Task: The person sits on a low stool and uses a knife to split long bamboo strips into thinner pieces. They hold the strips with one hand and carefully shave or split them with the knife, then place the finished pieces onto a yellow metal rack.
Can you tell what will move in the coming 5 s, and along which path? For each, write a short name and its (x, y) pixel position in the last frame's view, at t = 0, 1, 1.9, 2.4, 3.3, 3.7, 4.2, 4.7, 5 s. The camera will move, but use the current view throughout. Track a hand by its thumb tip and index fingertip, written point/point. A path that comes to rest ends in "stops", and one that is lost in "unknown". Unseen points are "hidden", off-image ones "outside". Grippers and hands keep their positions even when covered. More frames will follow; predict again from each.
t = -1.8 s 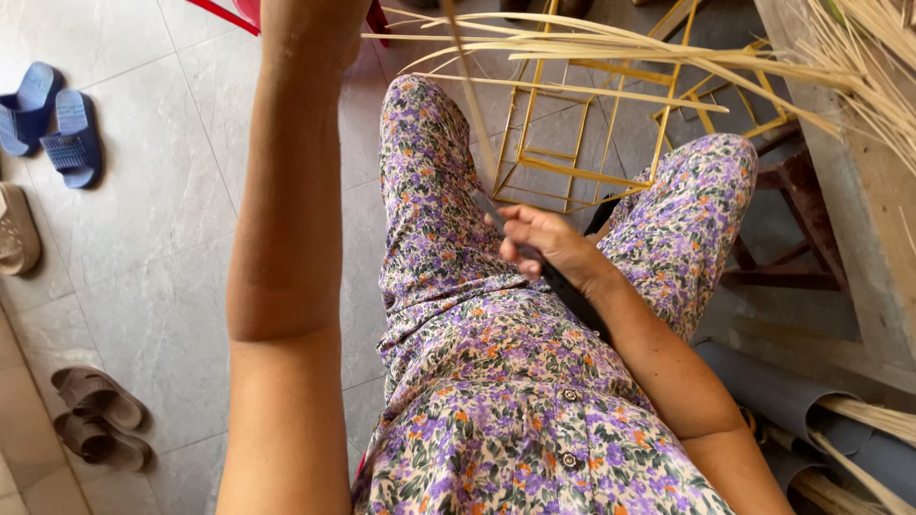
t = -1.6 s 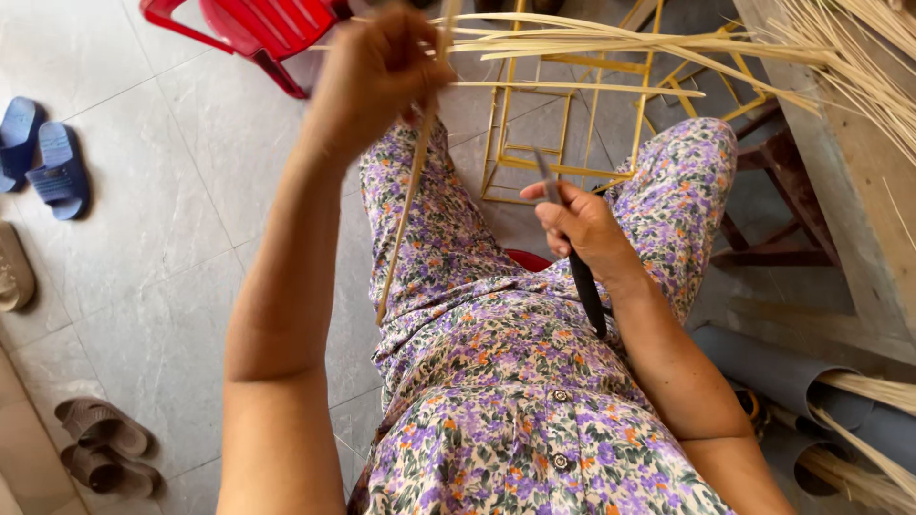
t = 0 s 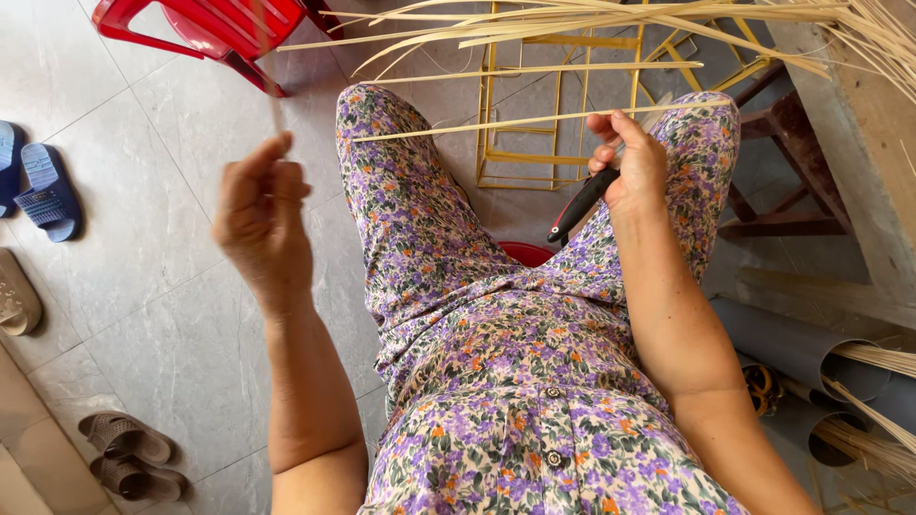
black-handled knife: (605, 177) (650, 223) (599, 271) (585, 282) (580, 282) (580, 279) (570, 278) (569, 273) (589, 257)
wide flat bamboo strip: (541, 120) (505, 157) stops
narrow bamboo strip: (269, 72) (551, 143) (529, 191) (532, 210) (535, 203) (539, 203) (533, 197) (532, 190) (534, 189)
left hand: (288, 165)/(283, 143) (474, 232)/(484, 220) (519, 217)/(538, 172) (529, 229)/(544, 180) (525, 217)/(539, 179) (527, 219)/(542, 184) (527, 212)/(527, 187) (525, 216)/(531, 189) (514, 223)/(523, 216)
right hand: (617, 105)/(607, 109) (696, 167)/(629, 138) (616, 229)/(573, 165) (600, 236)/(568, 176) (597, 238)/(566, 179) (596, 231)/(567, 184) (579, 227)/(550, 181) (575, 208)/(551, 181) (600, 191)/(575, 164)

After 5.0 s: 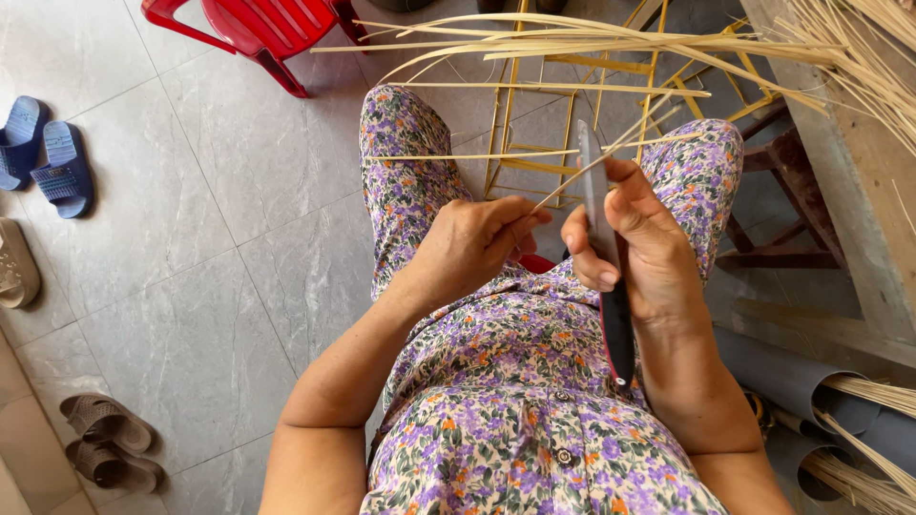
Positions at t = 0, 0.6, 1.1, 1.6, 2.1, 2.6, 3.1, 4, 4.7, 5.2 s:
black-handled knife: (607, 257) (596, 262) (598, 253) (593, 254) (564, 258) (563, 265) (558, 272) (570, 257) stops
narrow bamboo strip: (558, 189) (560, 184) (584, 160) (590, 142) (551, 128) (544, 132) (526, 118) (570, 96) (582, 88) (575, 95)
left hand: (535, 220)/(544, 215) (538, 216)/(542, 211) (536, 216)/(540, 207) (532, 221)/(538, 213) (523, 199)/(521, 185) (538, 160)/(537, 152) (531, 126)/(535, 121) (529, 195)/(532, 184) (533, 198)/(535, 188) (532, 201)/(533, 193)
right hand: (623, 194)/(599, 168) (602, 197)/(576, 173) (606, 190)/(577, 171) (599, 190)/(565, 171) (559, 200)/(536, 181) (549, 203)/(533, 184) (530, 210)/(512, 198) (559, 195)/(539, 178) (562, 193)/(545, 176) (556, 189)/(537, 171)

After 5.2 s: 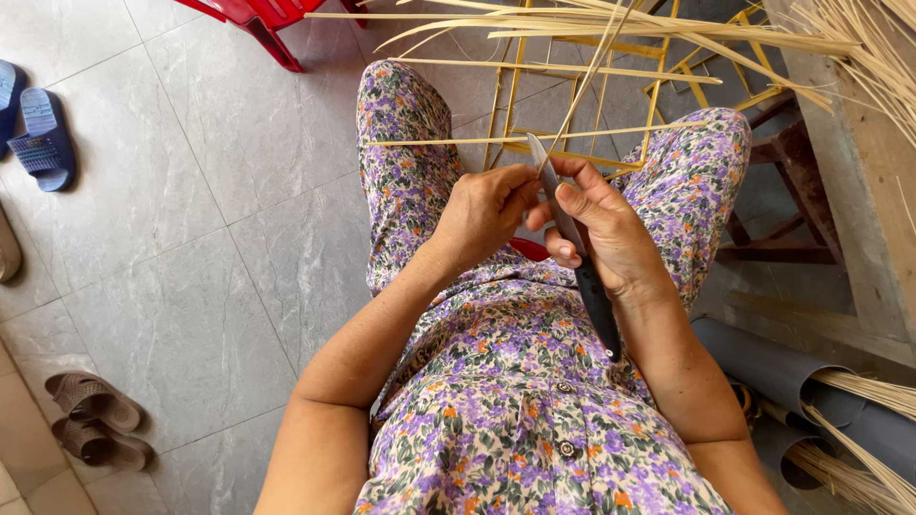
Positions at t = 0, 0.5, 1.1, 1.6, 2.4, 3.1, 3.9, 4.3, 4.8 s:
black-handled knife: (575, 248) (565, 263) (547, 286) (620, 233) (669, 233) (654, 236) (755, 208) (762, 209) (645, 223)
narrow bamboo strip: (587, 77) (548, 67) (590, 101) (620, 126) (507, 70) (523, 62) (711, 173) (474, 133) (389, 180)
thin bamboo sliver: hidden (531, 67) (558, 73) (579, 77) (582, 110) stops
left hand: (537, 189)/(539, 180) (537, 154)/(544, 130) (473, 82)/(487, 68) (524, 220)/(532, 209) (455, 141)/(454, 127) (443, 103)/(447, 92) (464, 235)/(469, 231) (457, 200)/(459, 195) (522, 197)/(520, 193)
right hand: (564, 177)/(543, 158) (539, 189)/(524, 173) (502, 229)/(482, 220) (607, 177)/(589, 166) (683, 182)/(672, 176) (658, 188)/(645, 182) (770, 159)/(752, 169) (821, 165)/(764, 148) (599, 210)/(602, 195)

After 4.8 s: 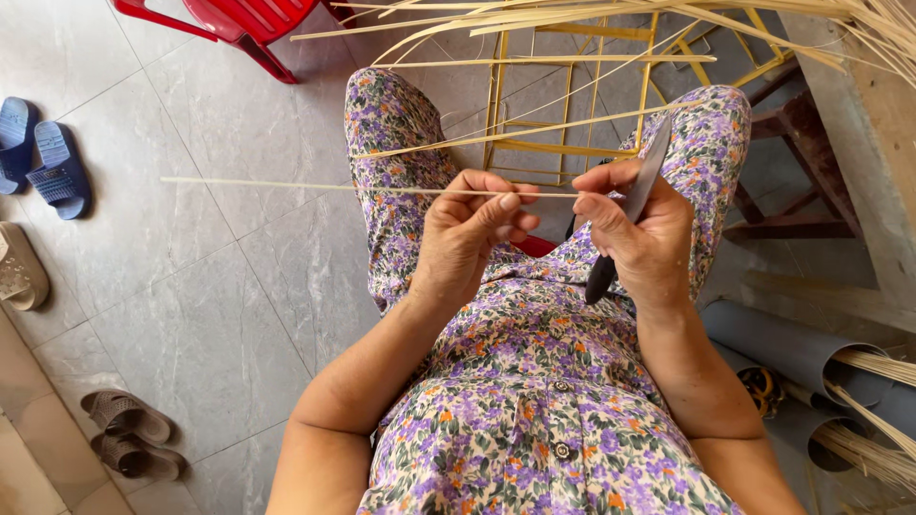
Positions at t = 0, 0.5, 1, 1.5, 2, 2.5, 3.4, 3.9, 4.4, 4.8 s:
black-handled knife: (630, 210) (616, 218) (595, 274) (583, 279) (581, 278) (579, 278) (571, 270) (592, 265) (582, 264) (567, 268)
narrow bamboo strip: (372, 187) (547, 216) (539, 200) (539, 198) (541, 193) (545, 194) (542, 188) (546, 191) (537, 183) (529, 183)
left hand: (504, 194)/(503, 190) (537, 233)/(540, 207) (531, 217)/(534, 191) (530, 215)/(532, 189) (531, 207)/(533, 186) (523, 212)/(535, 184) (531, 199)/(534, 182) (529, 221)/(535, 188) (520, 214)/(531, 185) (518, 199)/(522, 178)
right hand: (582, 201)/(585, 185) (566, 206)/(567, 197) (608, 226)/(563, 181) (594, 232)/(562, 184) (597, 234)/(564, 186) (593, 240)/(563, 191) (589, 225)/(561, 179) (606, 215)/(582, 164) (591, 204)/(561, 166) (563, 206)/(537, 174)

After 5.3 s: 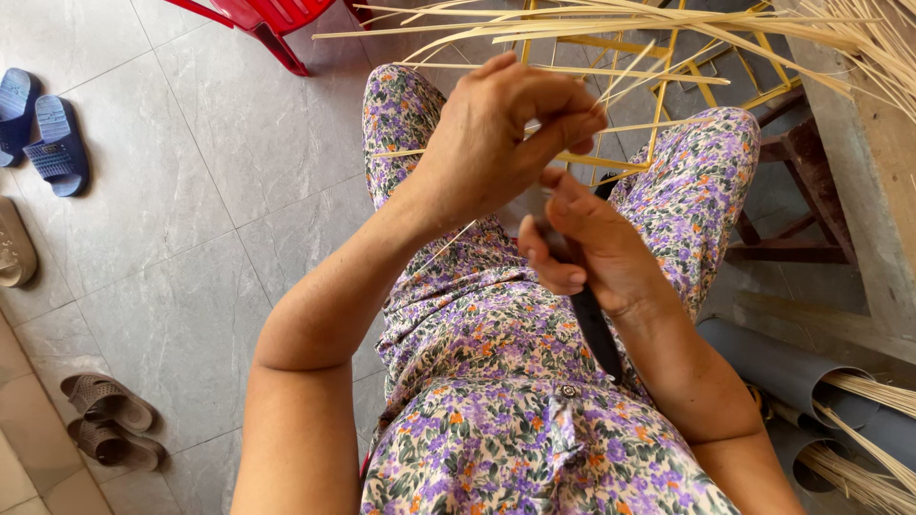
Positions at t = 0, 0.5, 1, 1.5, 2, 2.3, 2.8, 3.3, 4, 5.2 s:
black-handled knife: (567, 275) (550, 285) (561, 260) (538, 273) (581, 258) (639, 249) (654, 202) (655, 198) (787, 285) (782, 269)
wide flat bamboo strip: (615, 129) (615, 129) (615, 129) (615, 129) (615, 129) (615, 129) (615, 129) (621, 108) (714, 163) (651, 191)
narrow bamboo strip: (537, 160) (518, 157) (575, 107) (533, 84) (562, 88) (573, 89) (581, 117) (587, 118) (554, 121) (524, 133)
right hand: (559, 201)/(532, 178) (520, 203)/(497, 192) (539, 177)/(511, 163) (494, 202)/(475, 195) (573, 188)/(553, 181) (655, 179)/(628, 172) (701, 129)/(671, 130) (686, 129)/(679, 120) (859, 237)/(822, 210) (850, 230)/(795, 193)

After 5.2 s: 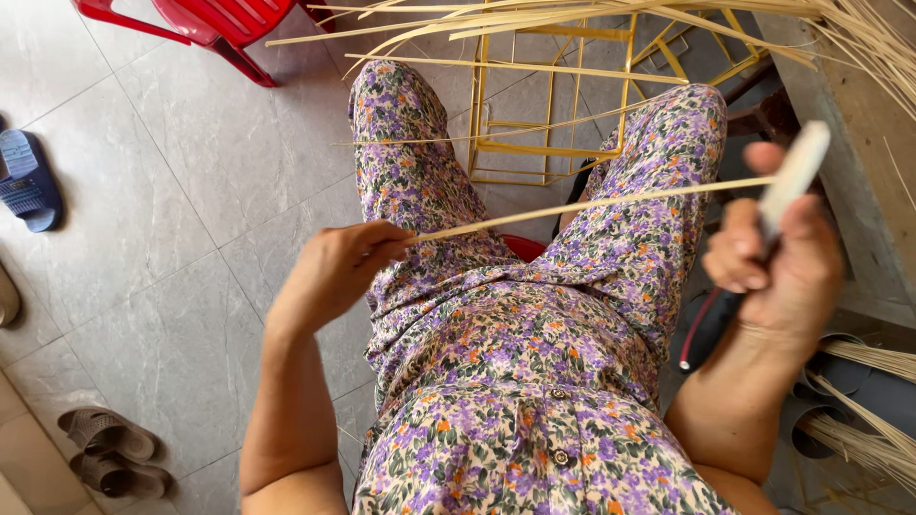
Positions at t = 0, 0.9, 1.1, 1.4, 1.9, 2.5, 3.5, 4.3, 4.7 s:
black-handled knife: (754, 250) (753, 183) (654, 209) (556, 261) (602, 209) (550, 244) (542, 260) (613, 217) (596, 221)
wide flat bamboo strip: (594, 203) (370, 210) (368, 133) (388, 127) (357, 172) (431, 227) (450, 260) (295, 131) (284, 128)
left hand: (412, 249)/(416, 235) (392, 185)/(401, 185) (359, 121)/(377, 119) (373, 116)/(383, 108) (442, 221)/(451, 222) (478, 210)/(479, 196) (493, 209)/(498, 187) (298, 141)/(317, 124) (336, 139)/(364, 128)
right hand: (816, 207)/(761, 172) (834, 130)/(757, 89) (680, 174)/(625, 144) (505, 240)/(503, 224) (559, 186)/(555, 186) (566, 201)/(521, 146) (558, 210)/(524, 153) (629, 196)/(584, 154) (553, 209)/(552, 206)

